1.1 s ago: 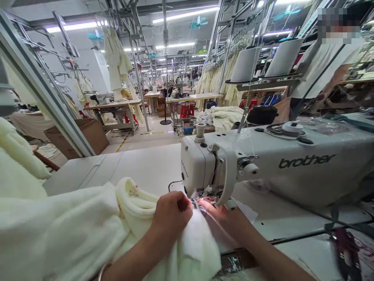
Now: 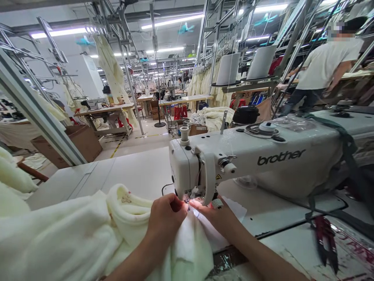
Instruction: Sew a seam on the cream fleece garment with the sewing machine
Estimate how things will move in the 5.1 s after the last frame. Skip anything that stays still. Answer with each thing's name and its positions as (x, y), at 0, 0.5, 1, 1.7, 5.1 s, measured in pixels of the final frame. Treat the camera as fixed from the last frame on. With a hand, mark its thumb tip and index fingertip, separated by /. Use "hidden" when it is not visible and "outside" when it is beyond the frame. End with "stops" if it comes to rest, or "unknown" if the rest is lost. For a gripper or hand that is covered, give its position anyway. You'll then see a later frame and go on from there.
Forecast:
cream fleece garment: (108, 238) (111, 233) (116, 228) (122, 223) (102, 246)

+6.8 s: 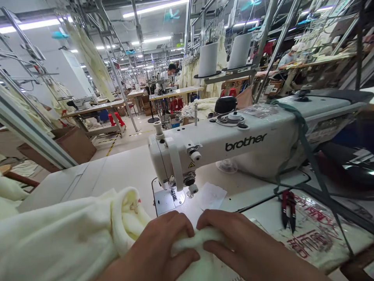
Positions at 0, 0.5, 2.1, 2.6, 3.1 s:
cream fleece garment: (108, 238) (110, 237) (109, 224) stops
left hand: (187, 252)/(189, 239) (189, 239)/(192, 237) (172, 196)/(174, 199) (169, 194)/(171, 191) (165, 194)/(167, 192)
right hand: (214, 244)/(200, 238) (210, 236)/(201, 233) (185, 199)/(185, 201) (181, 194)/(183, 201) (181, 195)/(178, 198)

